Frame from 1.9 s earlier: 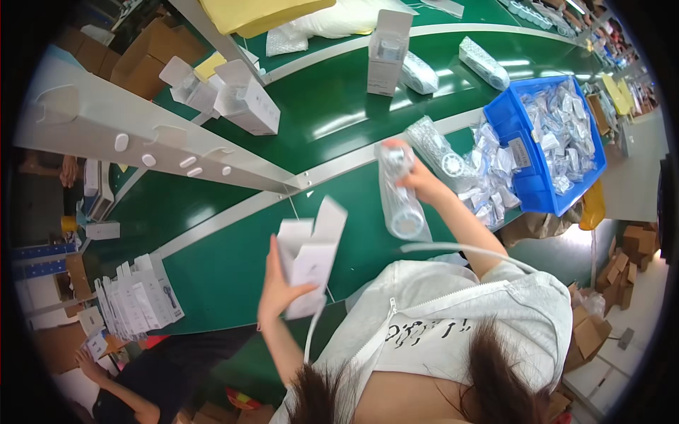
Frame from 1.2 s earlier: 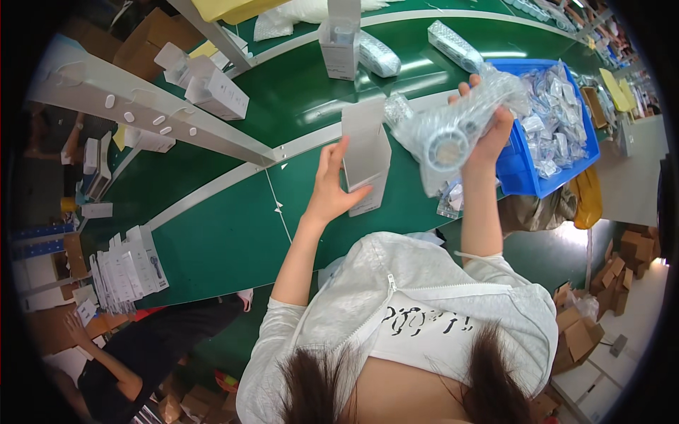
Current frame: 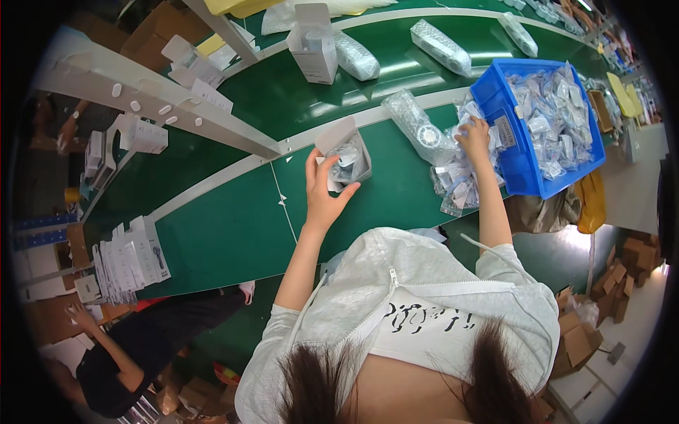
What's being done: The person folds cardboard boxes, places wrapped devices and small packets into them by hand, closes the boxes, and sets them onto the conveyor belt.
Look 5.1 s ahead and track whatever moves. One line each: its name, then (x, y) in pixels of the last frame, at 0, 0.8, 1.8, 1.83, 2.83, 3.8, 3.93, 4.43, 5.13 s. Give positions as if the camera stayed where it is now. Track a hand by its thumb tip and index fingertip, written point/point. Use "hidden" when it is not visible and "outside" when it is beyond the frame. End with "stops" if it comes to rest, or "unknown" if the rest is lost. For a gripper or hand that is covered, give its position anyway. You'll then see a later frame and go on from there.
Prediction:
white cardboard box: (344, 157) (342, 153) (353, 44) (355, 40) (319, 61) stops
white cardboard box: hidden hidden hidden hidden hidden hidden hidden (191, 237) (196, 256)
stack of white cardboard boxes: (139, 255) (139, 255) (139, 255) (139, 255) (139, 255) (139, 255) (139, 255) (161, 252) (161, 265)
bubble-wrapped device: (355, 56) (355, 56) (355, 56) (355, 56) (295, 73) (411, 139) (398, 144) stops
bubble-wrapped device: (440, 48) (440, 48) (440, 48) (440, 48) (440, 48) (460, 102) (455, 101) hidden hidden
small plastic packet: (465, 129) (344, 169) hidden hidden hidden hidden hidden hidden hidden
left hand: (356, 183)/(335, 162) (332, 161)/(329, 159) (336, 26)/(336, 29) (337, 25)/(336, 28) (315, 95)/(300, 85) (411, 167)/(408, 151) (345, 186)/(340, 177) (160, 303)/(160, 299) (155, 302)/(152, 292)
right hand: (462, 135)/(465, 124) (359, 177)/(348, 164) (417, 197)/(409, 179) (417, 197)/(410, 180) (407, 138)/(398, 123) (468, 117)/(469, 103) (457, 103)/(460, 90) (294, 209)/(282, 201) (182, 231)/(186, 217)

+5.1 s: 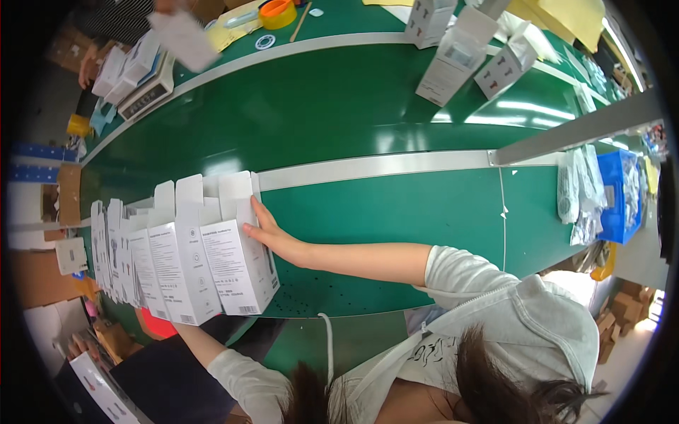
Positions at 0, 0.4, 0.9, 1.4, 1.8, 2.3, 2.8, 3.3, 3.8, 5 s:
white cardboard box: (242, 249) (326, 234) (397, 236) (487, 306) (563, 245) (574, 195) (577, 210) (609, 224) (628, 228) outside
white cardboard box: hidden hidden hidden (385, 233) (385, 233) (385, 233) (385, 233) (385, 233) (385, 233) (445, 268)
stack of white cardboard boxes: (191, 260) (242, 241) (284, 245) (318, 259) stops
bubble-wrapped device: (568, 189) (568, 189) (568, 189) (568, 189) (552, 180) (613, 169) (577, 221) (609, 235) (634, 229) outside
small plastic packet: hidden hidden (583, 267) (583, 267) (583, 267) (583, 267) (592, 261) (603, 253) (585, 236) hidden
left hand: (167, 297)/(165, 282) (205, 272)/(211, 257) (228, 274)/(237, 257) outside/(136, 367) (579, 305)/(614, 238) (576, 225)/(580, 186) (571, 242)/(559, 224) (578, 246)/(585, 231) (577, 215)/(574, 216) (463, 246)/(437, 228)
right hand: (249, 224)/(255, 199) (326, 211)/(336, 176) (405, 224)/(419, 184) (528, 386)/(561, 293) (576, 177)/(588, 156) (645, 162)/(627, 137) (597, 240)/(618, 211) (606, 248)/(613, 242) (585, 254)/(593, 254) (535, 51)/(539, 35)

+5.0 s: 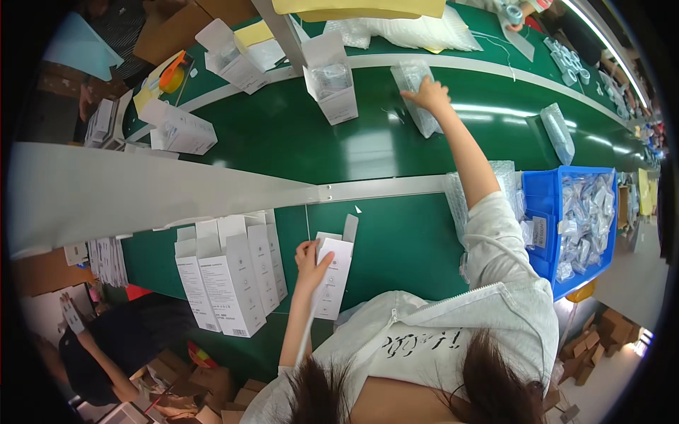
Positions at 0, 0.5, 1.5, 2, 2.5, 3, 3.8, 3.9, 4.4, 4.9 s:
white cardboard box: (332, 270) (345, 256) (411, 270) (390, 224) (390, 235) (409, 201) (388, 93) stops
white cardboard box: hidden hidden hidden hidden (219, 292) (212, 280) (376, 260) (377, 262) (427, 223) (419, 231)
bubble-wrapped device: (419, 98) (426, 131) (455, 245) (393, 243) (386, 239) (392, 187) (397, 90) (397, 90) (397, 90) hidden
bubble-wrapped device: (557, 132) (557, 132) (557, 132) (557, 132) (557, 132) (557, 132) (506, 120) (504, 123) (523, 186) (484, 248)
small plastic packet: hidden hidden (510, 319) (493, 268) (413, 279) hidden hidden hidden hidden hidden
left hand: (331, 257)/(315, 244) (352, 260)/(330, 234) (419, 270)/(401, 259) (391, 248)/(367, 233) (373, 235)/(369, 233) (242, 274)/(208, 251) (379, 260)/(369, 227) (378, 262)/(373, 228) (410, 244)/(410, 198) (425, 242)/(400, 227)
right hand: (419, 92)/(428, 74) (423, 145)/(446, 101) (440, 252)/(477, 234) (479, 261)/(491, 259) (422, 259)/(415, 255) (412, 205)/(405, 202) (495, 116)/(506, 105) (493, 121)/(503, 109) (516, 175)/(544, 162) (472, 219)/(508, 214)

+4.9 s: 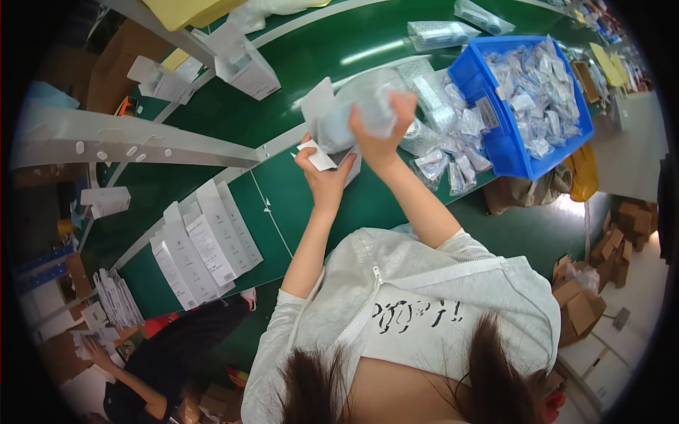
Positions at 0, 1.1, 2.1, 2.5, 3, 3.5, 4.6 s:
white cardboard box: (329, 143) (328, 168) (266, 31) (191, 87) stops
white cardboard box: hidden hidden (306, 209) (314, 214) (322, 147) (342, 152) (332, 158)
bubble-wrapped device: (359, 109) (325, 174) (267, 33) (249, 47) (249, 47) hidden hidden
bubble-wrapped device: (441, 35) (441, 35) (441, 35) (389, 47) (387, 41) (368, 103) (337, 167)
small plastic packet: hidden hidden hidden hidden hidden (435, 173) (371, 164)
left hand: (355, 160)/(319, 152) (325, 178)/(320, 179) (317, 228)/(305, 196) (309, 204)/(291, 179) (325, 168)/(297, 130) (361, 165)/(325, 157) (335, 175)/(322, 161)
right hand: (365, 105)/(401, 84) (356, 176)/(355, 168) (290, 43)/(279, 41) (396, 59)/(374, 45) (394, 67)/(389, 35) (372, 105)/(405, 85) (381, 169)/(392, 159)

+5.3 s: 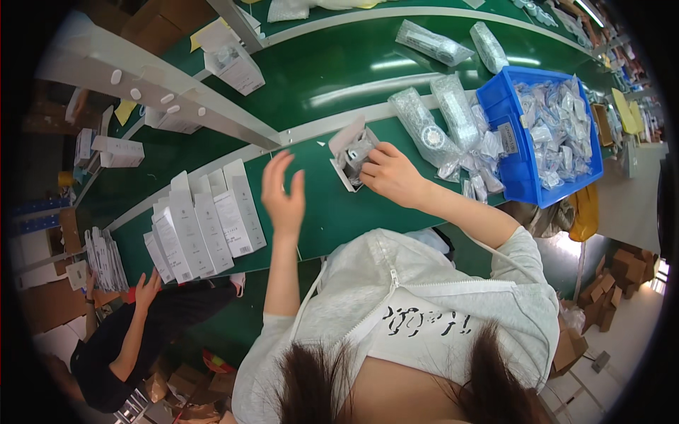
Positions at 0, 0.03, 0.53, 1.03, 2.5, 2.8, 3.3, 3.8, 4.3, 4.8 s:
white cardboard box: (354, 155) (356, 146) (269, 46) (263, 52) hidden hidden hidden hidden hidden hidden
white cardboard box: (239, 211) (239, 211) (243, 212) (273, 205) (326, 148) (358, 154) (347, 174) (343, 169) stops
bubble-wrapped device: (359, 152) (360, 146) (301, 86) (261, 50) hidden hidden hidden hidden hidden hidden
bubble-wrapped device: (434, 43) (434, 43) (434, 43) (409, 41) (367, 149) (370, 171) (361, 181) (352, 177) (349, 174) (342, 174)
small plastic packet: hidden hidden hidden hidden (457, 174) (457, 174) (450, 170) (345, 196) (349, 193) (352, 189)
left hand: (300, 176)/(292, 162) (285, 182)/(271, 166) (260, 230)/(233, 211) (275, 216)/(248, 201) (356, 167)/(318, 156) (368, 187)/(338, 172) (360, 200)/(327, 183) (333, 180)/(331, 179) (216, 210)/(206, 198) (336, 182)/(337, 174)
right hand: (371, 169)/(368, 167) (372, 165)/(369, 162) (279, 50)/(278, 50) (383, 33)/(386, 18) (356, 147)/(368, 127) (373, 171)/(375, 145) (453, 173)/(461, 171) (367, 195)/(360, 192) (355, 203)/(351, 195) (368, 188)/(362, 163)

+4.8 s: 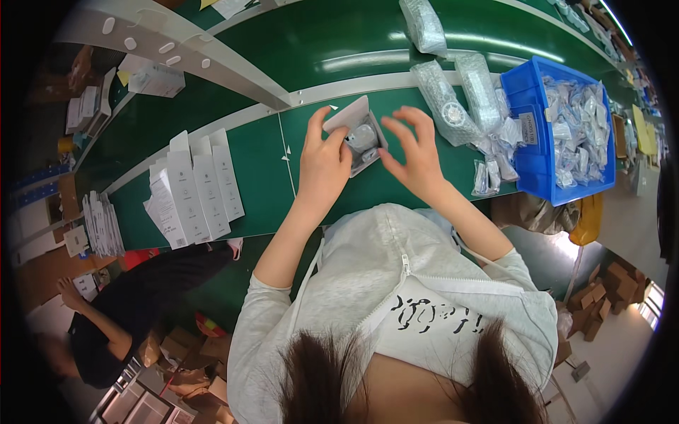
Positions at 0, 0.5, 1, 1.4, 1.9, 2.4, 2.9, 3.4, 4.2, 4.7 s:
white cardboard box: (356, 136) (359, 132) outside outside stops
white cardboard box: hidden hidden (168, 204) (319, 175) (350, 177) (368, 118) (376, 141) (392, 130) (377, 118) (378, 121)
bubble-wrapped device: (362, 138) (369, 138) outside outside outside hidden hidden hidden hidden hidden
bubble-wrapped device: (423, 25) (423, 25) (423, 25) (375, 12) (381, 23) (477, 109) (433, 83) (424, 135) (387, 128) (383, 118)
small plastic packet: hidden hidden hidden hidden hidden hidden hidden hidden (443, 131) (373, 136)
left hand: (348, 147)/(350, 139) (343, 134)/(340, 129) (193, 203)/(161, 185) (303, 207)/(306, 157) (351, 156)/(345, 140) (376, 132)/(350, 86) (395, 148)/(368, 116) (395, 156)/(371, 135) (371, 137)/(365, 125) (283, 130)/(259, 112)
right hand: (383, 157)/(380, 130) (375, 159)/(373, 108) (308, 25)/outside (356, 17)/outside (390, 40)/(403, 4) (515, 90)/(499, 72) (442, 84)/(472, 81) (413, 140)/(414, 117) (454, 144)/(458, 130) (377, 149)/(372, 142)

